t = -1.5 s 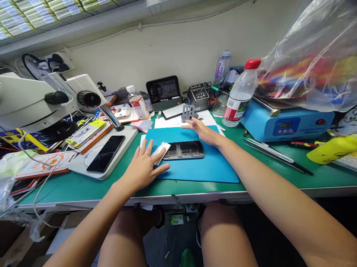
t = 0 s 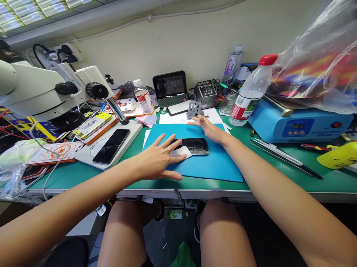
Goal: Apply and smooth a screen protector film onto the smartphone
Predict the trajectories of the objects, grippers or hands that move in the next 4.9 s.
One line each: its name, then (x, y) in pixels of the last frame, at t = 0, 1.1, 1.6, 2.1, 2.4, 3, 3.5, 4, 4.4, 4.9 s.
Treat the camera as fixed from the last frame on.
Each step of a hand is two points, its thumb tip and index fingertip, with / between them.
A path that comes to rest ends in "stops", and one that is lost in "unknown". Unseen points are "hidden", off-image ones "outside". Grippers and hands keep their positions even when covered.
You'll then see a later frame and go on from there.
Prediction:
silver-edged smartphone: (191, 147) (191, 147) (191, 147) (191, 147) (191, 147) (191, 147) (191, 147) (173, 141) (174, 138) (169, 133)
white cleaning wipe: (182, 153) (196, 137) (180, 146) (184, 139) (187, 135) (207, 152) (169, 132) (151, 128) stops
left hand: (183, 180)/(186, 157) (203, 153)/(195, 134) (185, 167)/(180, 142) (229, 165)/(210, 137) (204, 149)/(189, 132) (233, 183)/(213, 145) (169, 136)/(166, 124) (171, 151)/(175, 132) (176, 158)/(176, 135) (173, 147)/(175, 127)
right hand: (200, 116)/(186, 126) (203, 115)/(186, 125) (202, 115)/(186, 126) (204, 113)/(187, 124) (205, 113)/(187, 123) (203, 113)/(186, 124) (187, 131)/(177, 132) (178, 157)/(172, 137) (179, 153)/(170, 132) (176, 135)/(169, 117)

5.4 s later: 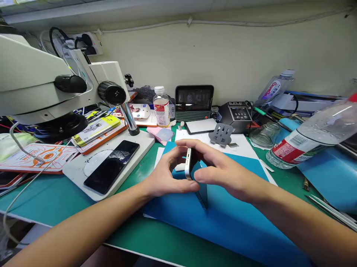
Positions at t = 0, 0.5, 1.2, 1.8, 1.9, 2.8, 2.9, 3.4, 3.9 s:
left hand: (202, 190)/(200, 151) (202, 196)/(201, 151) (200, 198)/(202, 152) (202, 203)/(205, 157) (201, 202)/(205, 158) (198, 202)/(202, 159) (199, 202)/(202, 159) (198, 200)/(202, 155) (199, 201)/(201, 158)
right hand: (194, 174)/(175, 144) (192, 173)/(180, 155) (192, 170)/(184, 157) (195, 174)/(182, 158) (196, 174)/(182, 158) (194, 173)/(179, 154) stops

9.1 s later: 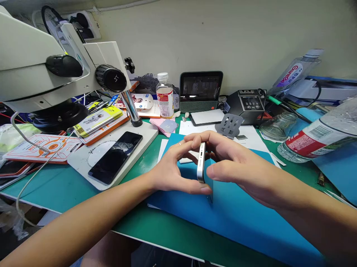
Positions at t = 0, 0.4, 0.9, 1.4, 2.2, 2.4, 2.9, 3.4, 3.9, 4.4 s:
silver-edged smartphone: (203, 171) (202, 171) (203, 171) (203, 172) (201, 169) (204, 169) (212, 171) (218, 180) (219, 185) (219, 186)
left hand: (209, 197)/(213, 148) (210, 197)/(214, 148) (211, 200)/(215, 150) (208, 200)/(213, 153) (207, 187)/(214, 145) (209, 191)/(213, 146) (222, 216)/(224, 155) (226, 233)/(229, 160) (224, 236)/(227, 156) (227, 233)/(229, 158)
right hand: (205, 169)/(187, 147) (202, 169)/(187, 149) (201, 171)/(190, 151) (203, 171)/(189, 151) (210, 138)/(197, 132) (217, 157)/(211, 138) (209, 198)/(217, 149) (211, 212)/(224, 154) (212, 219)/(224, 159) (215, 221)/(224, 159)

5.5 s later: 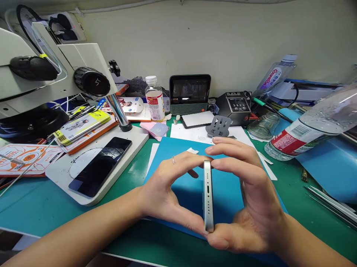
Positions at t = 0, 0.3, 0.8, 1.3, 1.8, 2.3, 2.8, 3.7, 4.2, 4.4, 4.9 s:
left hand: (216, 248)/(217, 165) (216, 259)/(219, 166) (217, 260)/(219, 169) (215, 256)/(219, 168) (219, 253)/(220, 169) (219, 251)/(219, 169) (219, 252)/(220, 168) (218, 244)/(218, 166) (215, 241)/(218, 165) stops
right hand: (200, 243)/(212, 167) (199, 251)/(216, 172) (200, 256)/(218, 173) (201, 252)/(219, 172) (202, 251)/(219, 172) (201, 250)/(219, 172) (203, 247)/(219, 169) (203, 241)/(219, 168) (205, 241)/(219, 169) (205, 239)/(219, 169) (205, 236)/(229, 166)

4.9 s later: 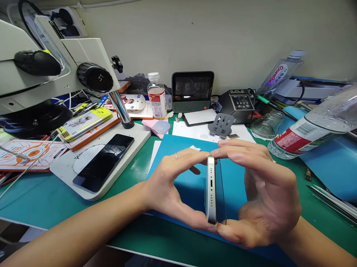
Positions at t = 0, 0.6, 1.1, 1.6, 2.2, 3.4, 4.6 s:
silver-edged smartphone: (210, 189) (206, 180) (193, 171) (191, 171) (208, 185) (211, 195) (211, 195)
white cleaning wipe: (195, 148) (195, 148) (195, 148) (195, 148) (195, 148) (190, 160) (214, 237)
clear screen protector: (221, 190) (221, 183) (253, 152) (250, 148) (237, 157) stops
left hand: (217, 236)/(223, 160) (217, 229)/(218, 156) (199, 196)/(195, 149) (190, 184)/(188, 154) (194, 205)/(196, 171) (181, 157)/(180, 158) (195, 215)/(200, 189)
right hand: (209, 231)/(234, 162) (213, 214)/(235, 159) (282, 130)/(273, 118) (287, 120)/(277, 115) (273, 167)/(273, 143) (197, 156)/(195, 158) (216, 139)/(211, 130)

